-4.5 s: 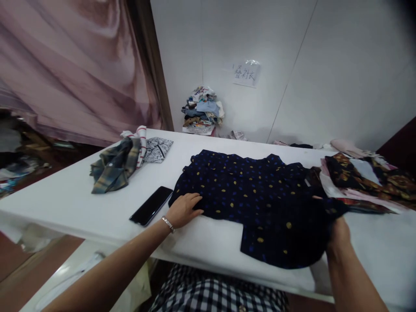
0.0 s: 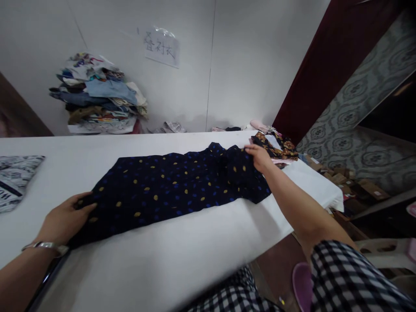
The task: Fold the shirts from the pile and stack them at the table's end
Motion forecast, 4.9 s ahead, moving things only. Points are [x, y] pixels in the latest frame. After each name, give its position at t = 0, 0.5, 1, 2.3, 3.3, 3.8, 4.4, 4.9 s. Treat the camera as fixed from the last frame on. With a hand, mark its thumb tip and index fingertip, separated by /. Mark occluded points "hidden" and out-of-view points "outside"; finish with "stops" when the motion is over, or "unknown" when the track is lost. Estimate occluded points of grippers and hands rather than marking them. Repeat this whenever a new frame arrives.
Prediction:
navy shirt with blue and yellow spots: [182, 185] [177, 185] [188, 189] [198, 191] [185, 191] [181, 192] [177, 195] [177, 195]
right hand: [246, 149]/[245, 146] [254, 188]/[255, 179] [269, 185]/[267, 186] [236, 184]/[238, 187] [237, 180]/[235, 182] [225, 158]/[225, 161] [235, 153]/[234, 154] unknown

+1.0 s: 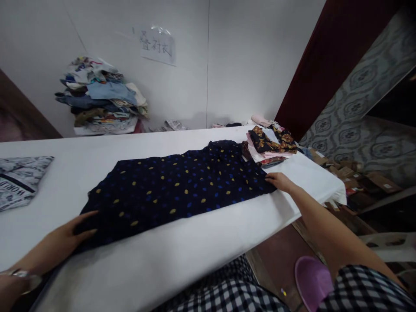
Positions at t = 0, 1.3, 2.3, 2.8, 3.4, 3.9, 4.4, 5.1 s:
navy shirt with blue and yellow spots: [185, 184] [195, 186] [183, 186] [179, 187] [175, 190] [175, 190] [173, 187] [191, 185]
left hand: [88, 221]/[92, 211] [133, 202]/[134, 202] [148, 203]/[148, 194] [150, 203]/[147, 194] [150, 203]/[147, 193] [149, 205]/[146, 194] [150, 203]/[145, 192] [153, 200]/[146, 184]
right hand: [266, 179]/[264, 180] [233, 179]/[235, 182] [234, 175]/[232, 177] [222, 153]/[223, 157] [232, 148]/[232, 149] unknown

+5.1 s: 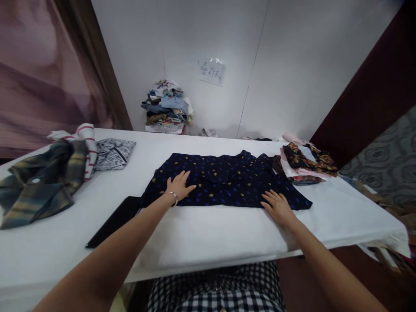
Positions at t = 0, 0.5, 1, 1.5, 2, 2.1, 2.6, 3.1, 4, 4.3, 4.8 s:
navy shirt with blue and yellow spots: [224, 181] [231, 180] [228, 180] [230, 181] [229, 180] [230, 181] [230, 181] [224, 180] [219, 180] [209, 181] [210, 183]
left hand: [195, 185]/[191, 172] [204, 150]/[202, 153] [158, 163]/[156, 164] [171, 181]/[175, 172] unknown
right hand: [261, 203]/[259, 196] [265, 204]/[264, 196] [263, 207]/[262, 196] [267, 205]/[262, 201] [273, 201]/[268, 197] [273, 202]/[268, 198] [273, 205]/[268, 202] [274, 199]/[270, 195] [265, 180]/[260, 178] [267, 163]/[265, 162] [266, 152]/[266, 152]

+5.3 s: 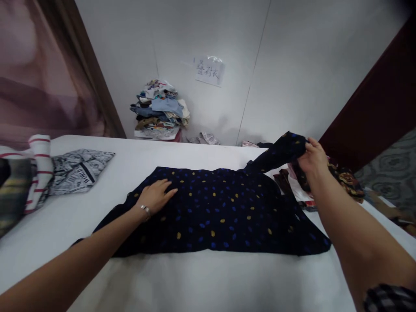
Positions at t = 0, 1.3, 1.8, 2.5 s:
navy shirt with blue and yellow spots: [216, 211] [216, 218] [216, 219] [202, 252]
left hand: [175, 191]/[172, 184] [161, 203]/[166, 203] [149, 217]/[156, 218] [177, 207]/[184, 199]

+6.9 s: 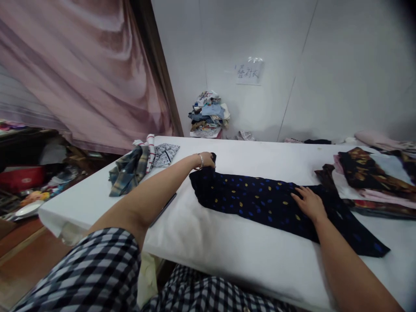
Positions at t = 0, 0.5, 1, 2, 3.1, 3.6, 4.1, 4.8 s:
navy shirt with blue and yellow spots: [270, 203] [277, 204] [271, 200] hidden [244, 199] stops
left hand: [216, 169]/[214, 161] [230, 175]/[223, 169] [231, 182]/[226, 176] unknown
right hand: [293, 194]/[294, 189] [293, 193]/[293, 188] [294, 191]/[294, 185] [242, 194]/[245, 186] [323, 202]/[324, 202] [320, 191]/[326, 200] [330, 199]/[330, 202] [280, 191]/[286, 184]

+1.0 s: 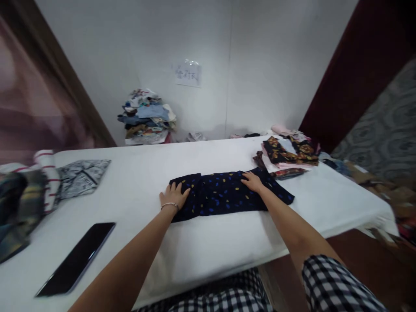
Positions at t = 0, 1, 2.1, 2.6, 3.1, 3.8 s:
navy shirt with blue and yellow spots: [228, 192] hidden [204, 200] stops
right hand: [242, 179]/[241, 174] [201, 196]/[203, 187] [261, 181]/[262, 181] [258, 174]/[262, 179] [264, 177]/[265, 179] [233, 182]/[236, 175]

